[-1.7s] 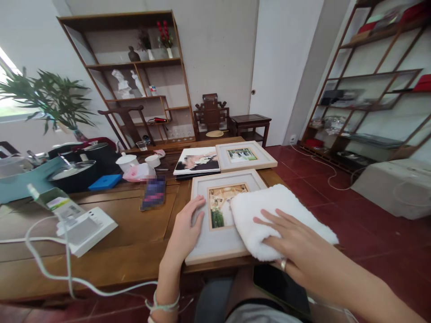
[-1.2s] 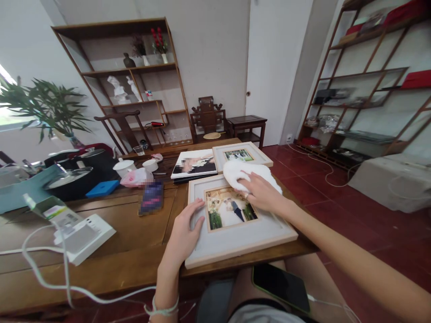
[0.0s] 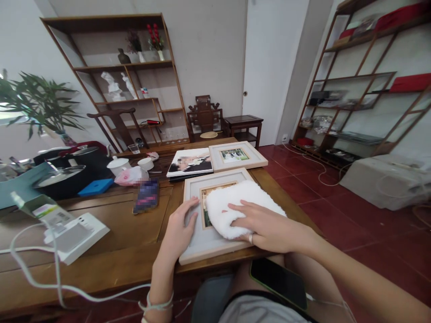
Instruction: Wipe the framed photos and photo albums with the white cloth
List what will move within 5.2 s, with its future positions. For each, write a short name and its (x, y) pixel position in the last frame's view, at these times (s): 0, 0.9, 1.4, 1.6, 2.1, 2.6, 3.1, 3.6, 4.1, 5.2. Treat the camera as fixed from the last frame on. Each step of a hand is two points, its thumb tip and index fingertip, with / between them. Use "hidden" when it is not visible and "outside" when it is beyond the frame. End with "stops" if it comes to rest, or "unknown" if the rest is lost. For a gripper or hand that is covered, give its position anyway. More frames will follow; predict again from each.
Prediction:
white fluffy cloth: (241, 208) (250, 179) (248, 184) (251, 194) (249, 185) (251, 205) (242, 183) (243, 214) (233, 179) (227, 178)
right hand: (249, 235)/(229, 235) (254, 193)/(237, 188) (252, 201)/(235, 198) (260, 213)/(240, 213) (254, 205)/(237, 202) (266, 227)/(243, 227) (244, 200)/(231, 199) (250, 240)/(230, 239) (239, 194)/(224, 196) (233, 193)/(215, 192)

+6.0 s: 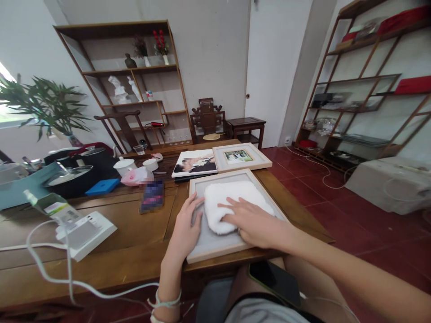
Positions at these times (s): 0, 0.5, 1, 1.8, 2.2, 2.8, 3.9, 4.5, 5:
white fluffy cloth: (236, 205) (220, 191) (221, 177) (223, 154) (224, 179) (250, 177) (251, 181) (257, 211) (247, 175)
left hand: (201, 211)/(206, 200) (199, 205)/(199, 191) (202, 210)/(205, 199) (207, 216)/(210, 203) stops
right hand: (243, 224)/(220, 220) (223, 209)/(205, 211) unknown

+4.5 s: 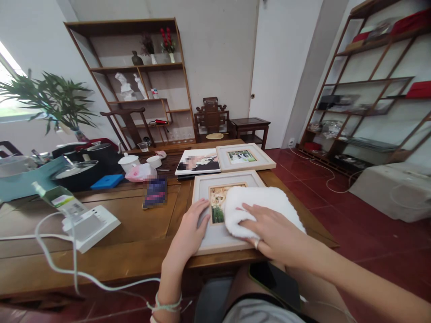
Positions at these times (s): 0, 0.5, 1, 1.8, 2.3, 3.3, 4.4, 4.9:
white fluffy cloth: (260, 212) (250, 176) (258, 221) (251, 185) (257, 217) (251, 234) (243, 211) (264, 182)
left hand: (208, 214)/(212, 204) (209, 215)/(213, 204) (210, 214)/(213, 204) (210, 213)/(213, 203) (208, 212)/(213, 203) (205, 211)/(211, 202) (207, 209)/(203, 195) (207, 211)/(205, 197)
right hand: (250, 236)/(237, 226) (235, 191)/(231, 186) (241, 251)/(239, 249) (248, 206)/(234, 201) (256, 244)/(234, 238) (258, 262)/(244, 270) (246, 241)/(230, 238) (267, 186)/(257, 181)

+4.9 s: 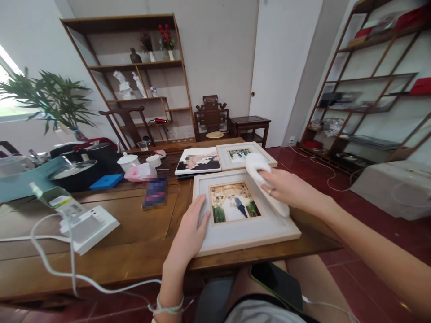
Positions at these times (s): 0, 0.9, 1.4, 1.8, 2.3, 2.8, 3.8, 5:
white fluffy cloth: (265, 181) (249, 170) (254, 170) (263, 200) (247, 174) (260, 202) (253, 187) (250, 198)
right hand: (268, 186)/(259, 180) (260, 178)/(250, 182) (254, 185)/(242, 180) (263, 219)/(254, 221) (250, 189)/(234, 183) (264, 222)/(249, 224) (250, 204)/(238, 204) (254, 215)/(239, 220)

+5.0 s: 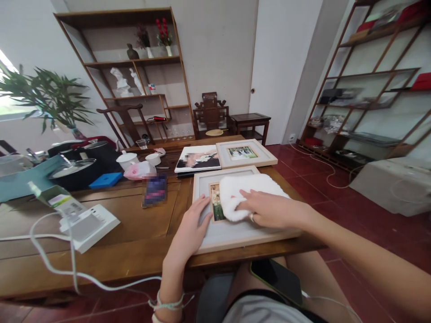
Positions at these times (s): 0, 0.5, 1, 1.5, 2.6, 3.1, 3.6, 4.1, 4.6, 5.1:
white fluffy cloth: (251, 196) (243, 202) (242, 174) (254, 227) (247, 220) (239, 175) (223, 194) (252, 203) (240, 161) (231, 174)
left hand: (211, 212)/(212, 199) (210, 213)/(213, 199) (210, 212)/(212, 199) (209, 211)/(212, 199) (208, 211)/(211, 199) (209, 211)/(211, 199) (205, 202)/(198, 184) (208, 207)/(208, 193) (208, 210)/(210, 196) (209, 210)/(210, 197)
right hand: (254, 213)/(239, 217) (247, 224)/(225, 219) (241, 191)/(226, 188) (263, 255)/(242, 260) (263, 237)/(244, 249) (249, 187)/(233, 190) (231, 214)/(211, 216) (266, 221)/(245, 229) (255, 174)/(234, 172) (240, 186)/(227, 190)

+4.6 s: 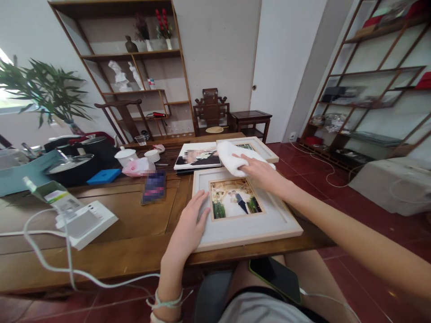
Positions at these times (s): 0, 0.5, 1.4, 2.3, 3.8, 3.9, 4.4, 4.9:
white fluffy cloth: (241, 158) (232, 172) (262, 214) (261, 189) (253, 217) (248, 205) (242, 172) (247, 234)
right hand: (256, 171)/(235, 170) (240, 184)/(228, 188) (270, 238)/(246, 235) (261, 205)/(244, 206) (272, 244)/(242, 243) (262, 228)/(236, 225) (245, 186)/(228, 181) (268, 258)/(245, 265)

